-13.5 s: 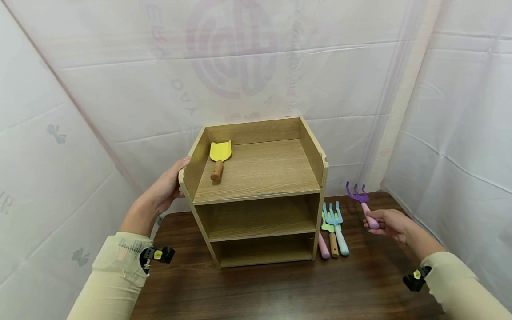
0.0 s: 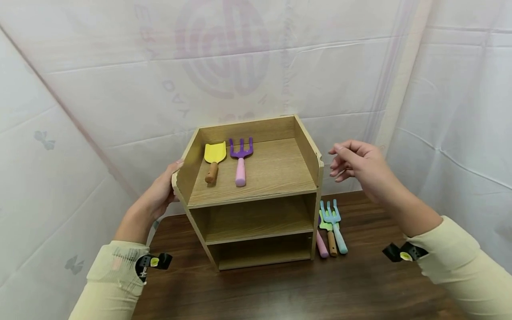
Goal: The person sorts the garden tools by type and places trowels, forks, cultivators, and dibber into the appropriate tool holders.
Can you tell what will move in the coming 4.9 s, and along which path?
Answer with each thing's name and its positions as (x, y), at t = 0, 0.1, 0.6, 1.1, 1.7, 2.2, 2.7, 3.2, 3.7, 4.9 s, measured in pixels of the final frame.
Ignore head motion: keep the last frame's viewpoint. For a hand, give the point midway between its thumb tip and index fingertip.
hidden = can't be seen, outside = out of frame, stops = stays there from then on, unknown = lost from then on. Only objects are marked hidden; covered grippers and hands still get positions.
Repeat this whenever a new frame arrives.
right hand: (324, 151) (330, 153) (342, 174) (344, 203) (341, 226) (337, 231) (333, 238) (335, 235) (333, 233) (331, 226)

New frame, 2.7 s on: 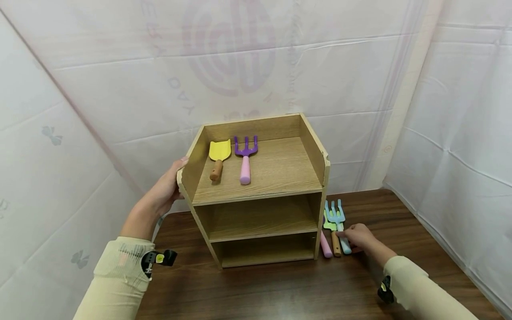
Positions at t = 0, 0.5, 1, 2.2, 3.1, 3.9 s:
light blue hand rake: (340, 227) (340, 226) (342, 226) (339, 221) (340, 215) (346, 200)
right hand: (337, 237) (339, 235) (337, 233) (335, 226) (339, 222) (346, 207)

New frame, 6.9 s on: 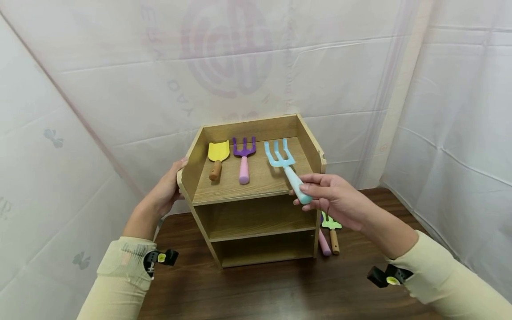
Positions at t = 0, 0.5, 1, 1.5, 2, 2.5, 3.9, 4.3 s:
light blue hand rake: (289, 171) (285, 171) (282, 171) (283, 169) (283, 167) (282, 168) (282, 163) (280, 160)
right hand: (291, 186) (284, 185) (278, 181) (278, 181) (280, 179) stops

